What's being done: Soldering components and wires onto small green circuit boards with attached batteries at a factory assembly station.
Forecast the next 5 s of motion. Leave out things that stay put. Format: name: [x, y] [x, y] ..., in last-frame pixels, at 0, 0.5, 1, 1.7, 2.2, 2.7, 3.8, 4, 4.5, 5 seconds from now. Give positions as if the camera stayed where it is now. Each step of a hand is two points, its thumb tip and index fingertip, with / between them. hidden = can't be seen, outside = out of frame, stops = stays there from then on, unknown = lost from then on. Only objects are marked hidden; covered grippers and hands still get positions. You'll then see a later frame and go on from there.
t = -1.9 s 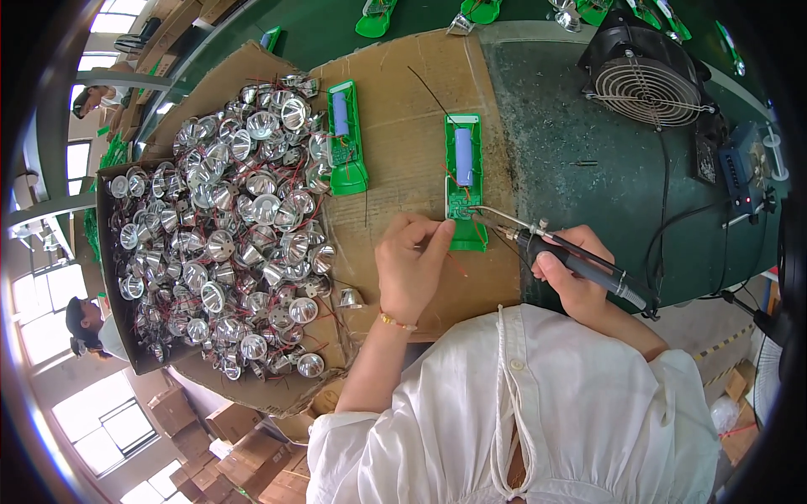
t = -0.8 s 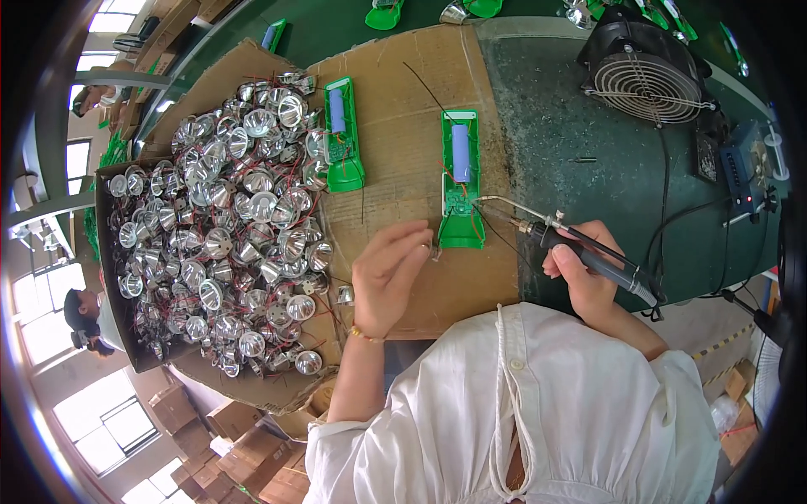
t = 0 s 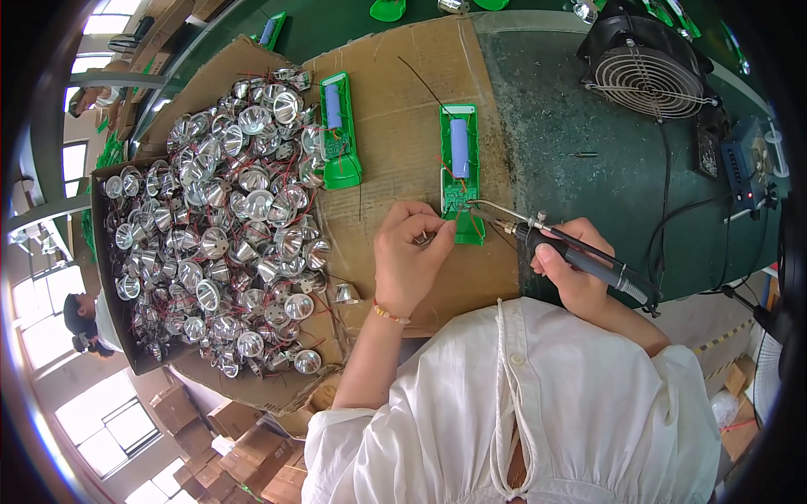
soldering iron with solder feed tube: [576, 257] [573, 258] [586, 247] [602, 241] [589, 238] [561, 220] [534, 236] [530, 239] [579, 231] [587, 226]
green housing with battery and circuit board: [460, 174] [460, 174] [460, 174] [460, 174] [351, 5] outside stops
green housing with battery and circuit board: [387, 9] [387, 9] [387, 9] [387, 9] [387, 9] [387, 9] [387, 9] [387, 9] [387, 9] [461, 20]
silver reflector cup with wires: [422, 238] [396, 240] [404, 241] [417, 243] hidden hidden hidden hidden [376, 16] [376, 16]
left hand: [449, 224]/[443, 223] [423, 229]/[418, 234] [422, 221]/[413, 235] [415, 213]/[417, 215] [337, 24]/[333, 33] [735, 112]/[724, 105] [728, 172]/[714, 180] [728, 209]/[712, 214] [434, 8]/outside [474, 61]/[463, 28]
right hand: [541, 246]/[546, 232] [538, 247]/[542, 233] [559, 229]/[564, 218] [577, 228]/[578, 217] [559, 223]/[565, 211] [543, 200]/[543, 193] [532, 171]/[520, 162] [499, 200]/[484, 193] [550, 211]/[558, 192] [567, 215]/[572, 193]

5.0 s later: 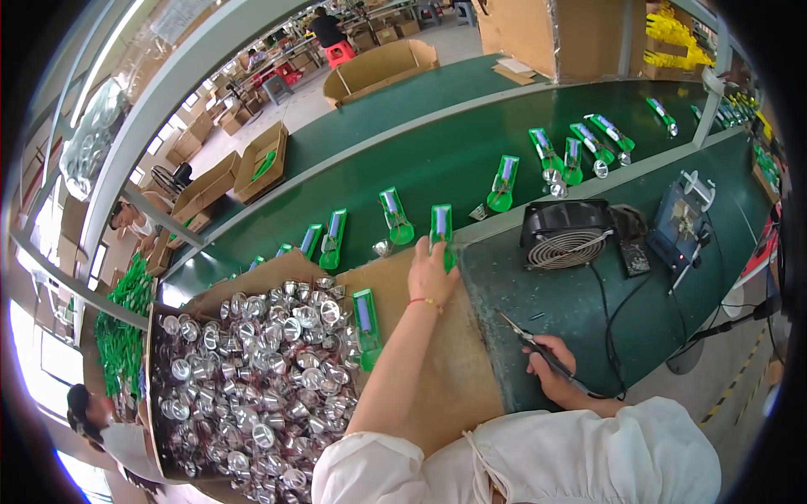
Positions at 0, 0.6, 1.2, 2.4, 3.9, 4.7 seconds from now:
soldering iron with solder feed tube: [549, 357] [549, 345] [562, 341] [535, 373] [546, 360] [570, 340]
green housing with battery and circuit board: [441, 236] [451, 348] [451, 340] stops
silver reflector cup with wires: hidden hidden hidden [433, 387] hidden [457, 231]
left hand: [453, 267]/[443, 244] [465, 382]/[453, 363] [372, 385]/[354, 376] [446, 371]/[442, 371] [445, 370]/[440, 373] [386, 277]/[368, 258]
right hand: [532, 355]/[533, 339] [529, 340]/[525, 327] [551, 337]/[545, 326] [511, 377]/[516, 366] [522, 359]/[522, 351] [547, 333]/[548, 329]

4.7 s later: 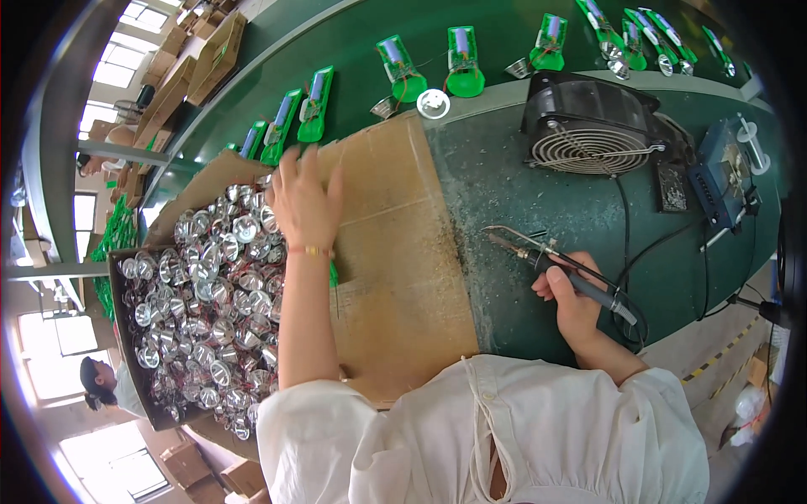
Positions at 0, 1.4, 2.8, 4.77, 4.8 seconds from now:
soldering iron with solder feed tube: [580, 282] [534, 333] [542, 334] [539, 289] [541, 287]
green housing with battery and circuit board: [315, 103] [315, 103] [315, 103] [355, 111] [355, 128]
silver reflector cup with wires: hidden hidden [379, 353] [407, 94] [407, 94]
left hand: [337, 168]/[312, 145] [409, 309]/[403, 311] [414, 324]/[411, 323] [347, 151]/[337, 126] [347, 167]/[338, 139]
right hand: [551, 266]/[553, 259] [498, 334]/[506, 314] [505, 326]/[509, 312] [509, 284]/[510, 278] [512, 283]/[512, 278]

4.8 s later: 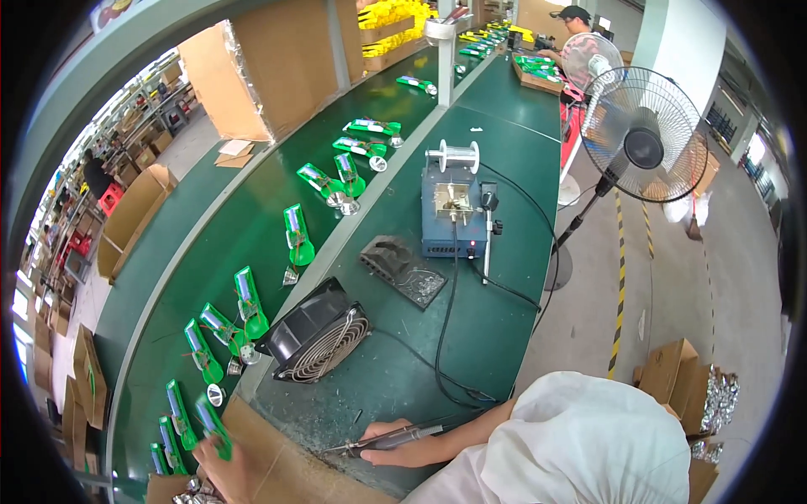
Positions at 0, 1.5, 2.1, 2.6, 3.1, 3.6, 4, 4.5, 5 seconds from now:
soldering iron with solder feed tube: [388, 438] [404, 421] [369, 466] [370, 458] [374, 461] [371, 462] [372, 460] [395, 442] [395, 447]
green housing with battery and circuit board: [213, 426] [291, 485] stops
left hand: [231, 450]/[212, 435] outside [323, 503]/outside [323, 503]/outside [323, 502]/outside [323, 502]/outside [323, 501]/outside outside outside
right hand: [366, 454]/[366, 449] [376, 431]/[376, 426] [348, 481]/[349, 472] [348, 472]/[348, 465] [350, 476]/[348, 467] [343, 473]/[346, 467] [345, 474]/[347, 467] [372, 454]/[372, 446] [371, 460]/[371, 450]

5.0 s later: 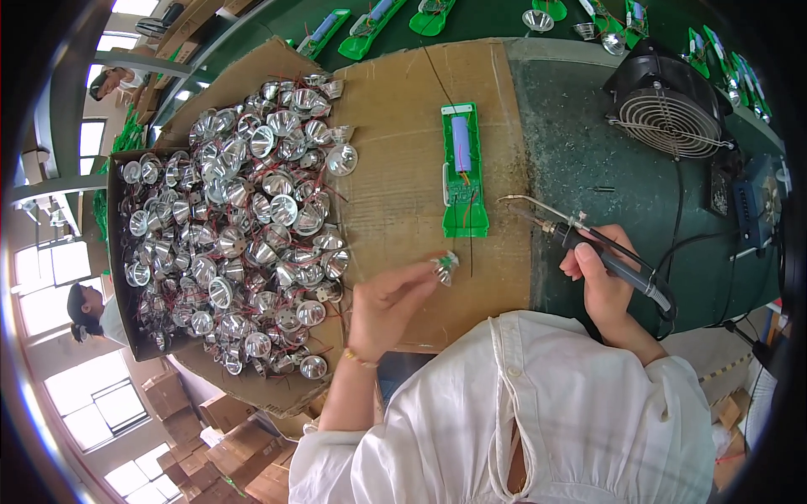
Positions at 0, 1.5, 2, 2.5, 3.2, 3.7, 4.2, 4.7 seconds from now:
soldering iron with solder feed tube: [612, 262] [586, 257] [596, 258] [610, 256] [616, 249] [621, 247] [629, 254] [619, 243]
green housing with battery and circuit board: [463, 170] [463, 170] [463, 170] [463, 170] [454, 170] [458, 162] [462, 170] [550, 53]
left hand: [427, 284]/[431, 263] [464, 212]/[455, 214] [462, 209]/[454, 214] [484, 202]/[443, 200] [456, 213]/[429, 220] [463, 197]/[422, 216] [461, 205]/[419, 220] [523, 98]/[477, 99]
right hand: [579, 243]/[581, 234] [544, 241]/[552, 232] [562, 238]/[567, 227] [575, 233]/[579, 223] [588, 226]/[591, 221] [595, 227]/[596, 219] [599, 224]/[602, 219] [591, 221]/[594, 215]

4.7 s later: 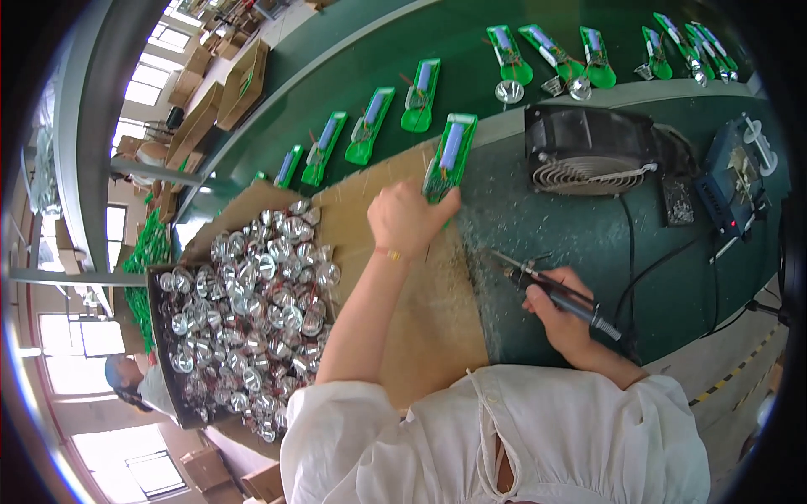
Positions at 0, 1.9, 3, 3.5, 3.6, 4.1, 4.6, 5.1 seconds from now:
soldering iron with solder feed tube: [564, 299] hidden [551, 333] [529, 336] [529, 335] [536, 336] [525, 330] [528, 332]
green housing with battery and circuit board: [450, 157] [436, 132] stops
silver reflector cup with wires: hidden [375, 351] [405, 351] [408, 332] [408, 332] hidden hidden hidden
left hand: [454, 193]/[419, 204] [385, 342]/[362, 333] [407, 325]/[407, 324] [428, 312]/[425, 311] [428, 312]/[425, 311] [428, 310]/[425, 311] stops

